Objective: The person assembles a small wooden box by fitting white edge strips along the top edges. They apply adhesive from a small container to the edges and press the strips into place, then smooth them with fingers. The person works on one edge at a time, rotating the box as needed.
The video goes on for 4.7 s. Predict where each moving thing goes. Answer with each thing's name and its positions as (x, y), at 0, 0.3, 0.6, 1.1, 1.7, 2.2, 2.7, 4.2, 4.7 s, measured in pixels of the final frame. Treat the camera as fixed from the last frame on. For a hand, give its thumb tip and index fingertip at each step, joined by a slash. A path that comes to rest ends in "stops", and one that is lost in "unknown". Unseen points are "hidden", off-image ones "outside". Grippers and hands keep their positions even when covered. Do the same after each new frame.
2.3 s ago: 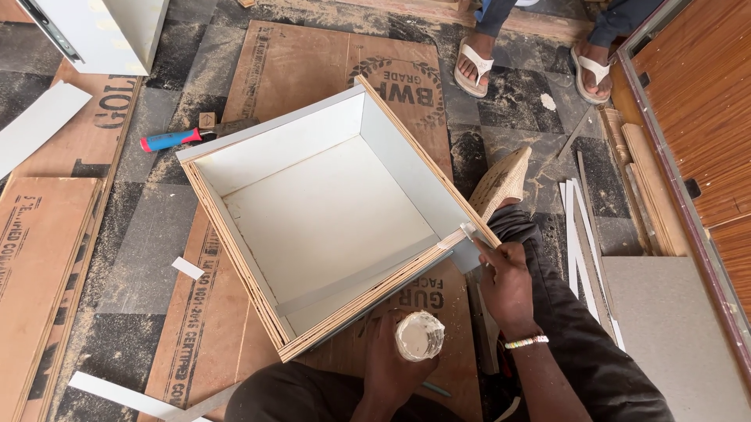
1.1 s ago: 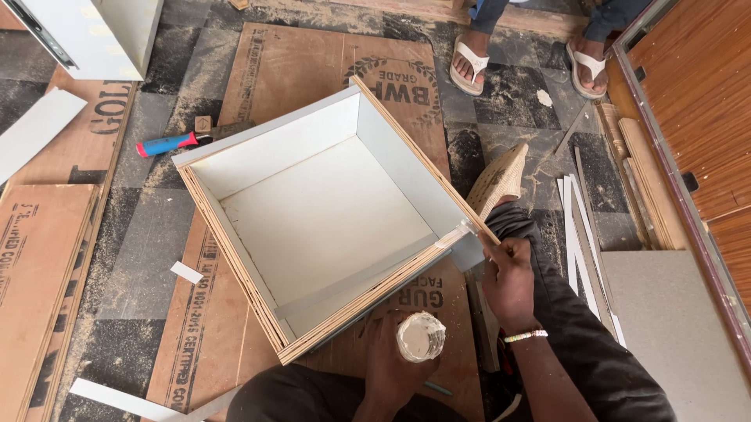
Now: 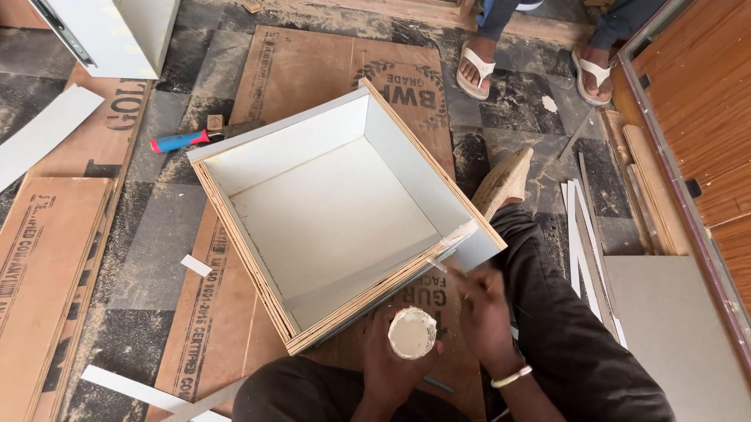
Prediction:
white-lined plywood box: (341, 217) (341, 217) (341, 217) (341, 217) (341, 217) (341, 217) (365, 208) (361, 209) (358, 210)
small cup of white adhesive: (412, 333) (412, 331) (411, 330) (391, 346) (413, 335) (414, 324) (410, 332) stops
small flat glue spreader: (440, 266) (454, 259) (472, 235) (457, 255) (422, 271) (468, 281) (523, 291) (438, 345) (437, 335)
left hand: (440, 344)/(410, 314) (438, 345)/(407, 314) (438, 346)/(409, 317) (416, 369)/(387, 328) (431, 370)/(415, 324) (438, 359)/(417, 314) (321, 311)/(284, 310) (302, 343)/(302, 317) (302, 342)/(302, 317)
right hand: (461, 286)/(451, 265) (467, 280)/(458, 267) (485, 271)/(475, 243) (466, 286)/(461, 262) (453, 302)/(436, 260) (480, 321)/(472, 286) (535, 314)/(527, 297) (458, 354)/(461, 343) (454, 353)/(450, 341)

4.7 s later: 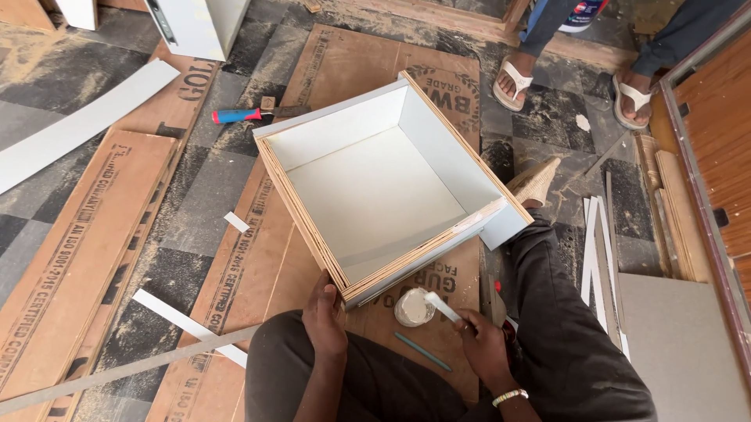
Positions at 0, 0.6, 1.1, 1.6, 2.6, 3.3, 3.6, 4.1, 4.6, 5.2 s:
small flat glue spreader: (444, 308) (389, 303) (386, 290) (441, 256) (470, 228) (439, 236) (455, 227) (448, 258) (358, 303) (435, 246)
left hand: (327, 285)/(327, 270) (314, 288)/(330, 271) (311, 288)/(328, 272) (312, 287)/(330, 271) (310, 287)/(325, 272) (311, 286)/(325, 271) (312, 286)/(324, 272) (314, 286)/(328, 269) (287, 292)/(316, 270) (293, 287)/(322, 271)
right hand: (457, 325)/(454, 315) (405, 325)/(405, 303) (407, 312)/(399, 287) (457, 279)/(451, 257) (488, 264)/(477, 234) (467, 270)/(452, 237) (466, 270)/(458, 237) (453, 293)/(442, 258) (385, 335)/(365, 297) (456, 290)/(446, 251)

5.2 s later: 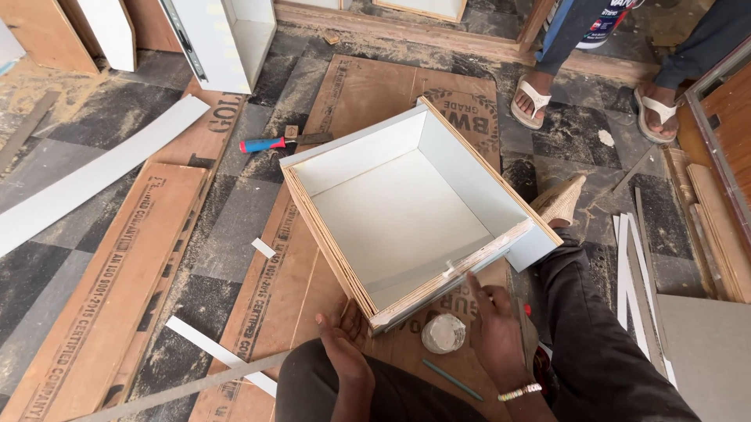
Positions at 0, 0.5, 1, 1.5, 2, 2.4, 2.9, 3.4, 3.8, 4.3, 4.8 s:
small flat glue spreader: (458, 270) (479, 261) (478, 261) (480, 269) (504, 252) (422, 282) (431, 281) (431, 287) (432, 266) (424, 277) (437, 278)
left hand: (316, 313)/(344, 295) (320, 312)/(346, 296) (321, 310)/(345, 295) (320, 310)/(344, 294) (324, 309)/(344, 294) (326, 307)/(350, 290) (327, 270)/(338, 265) (326, 270)/(341, 269) (320, 272)/(338, 269) stops
right hand: (481, 315)/(469, 274) (498, 307)/(484, 268) (487, 303)/(483, 269) (502, 307)/(479, 268) (517, 289)/(505, 251) (438, 328)/(428, 286) (449, 333)/(436, 302) (444, 326)/(438, 289) (465, 285)/(456, 279) (446, 266)/(438, 268) (456, 295)/(447, 278)

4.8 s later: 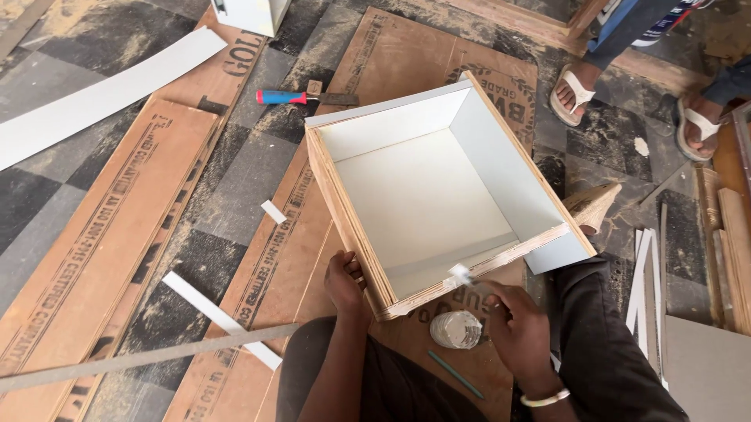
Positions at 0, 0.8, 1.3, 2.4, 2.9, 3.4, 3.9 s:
small flat glue spreader: (467, 279) (438, 292) (425, 316) (452, 288) (421, 297) (439, 293) (401, 301)
right hand: (486, 299)/(479, 281) (462, 325)/(458, 295) (445, 356)/(437, 322) (462, 337)/(459, 300) (428, 348)/(424, 305) (442, 347)/(437, 302) (412, 342)/(407, 304)

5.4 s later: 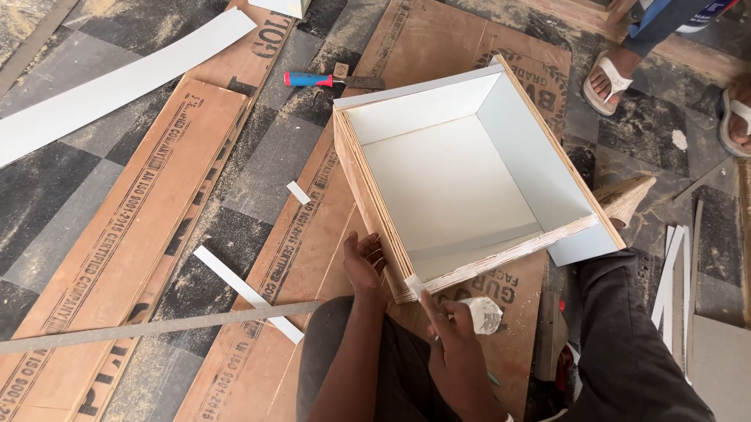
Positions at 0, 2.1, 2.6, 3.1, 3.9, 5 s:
white-lined plywood box: (464, 178) (478, 183) stops
small flat glue spreader: (418, 288) (501, 318) stops
light grey edge strip: (472, 241) (472, 241) (472, 241) (472, 241) (466, 248) (509, 258)
short white edge strip: (249, 293) (249, 293) (233, 279) (247, 300) stops
left hand: (350, 235)/(379, 234) (246, 336)/(235, 330) (306, 317)/(309, 310) (402, 250)/(402, 235) (431, 240)/(426, 242) (451, 293)/(461, 275)

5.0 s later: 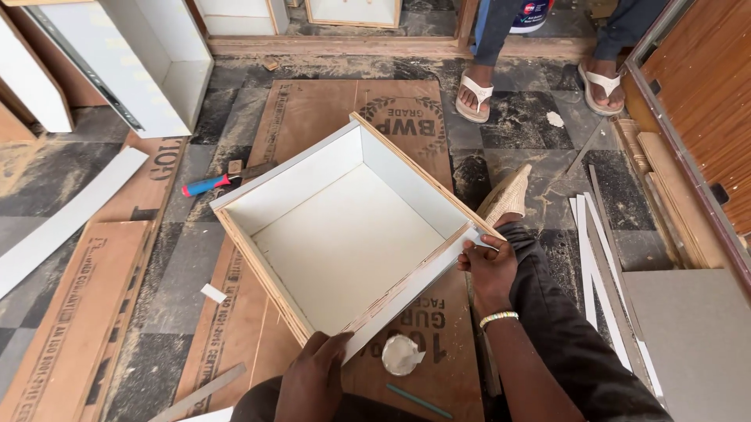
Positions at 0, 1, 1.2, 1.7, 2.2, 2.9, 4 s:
white-lined plywood box: (350, 234) (345, 219) (344, 218) (345, 214) (346, 214) (344, 220) (334, 234)
light grey edge strip: (407, 293) (411, 276) (412, 273) (411, 272) (412, 274) (409, 281) (389, 295)
left hand: (340, 355)/(348, 332) (360, 322)/(356, 299) (360, 324)/(357, 300) (360, 328)/(355, 305) (360, 327)/(356, 310) (363, 333)/(354, 310) (260, 320)/(272, 312)
right hand: (469, 245)/(481, 239) (465, 228)/(478, 214) (474, 230)/(464, 210) (478, 228)/(466, 217) (479, 230)/(467, 219) (461, 250)/(453, 233) (340, 366)/(335, 346)

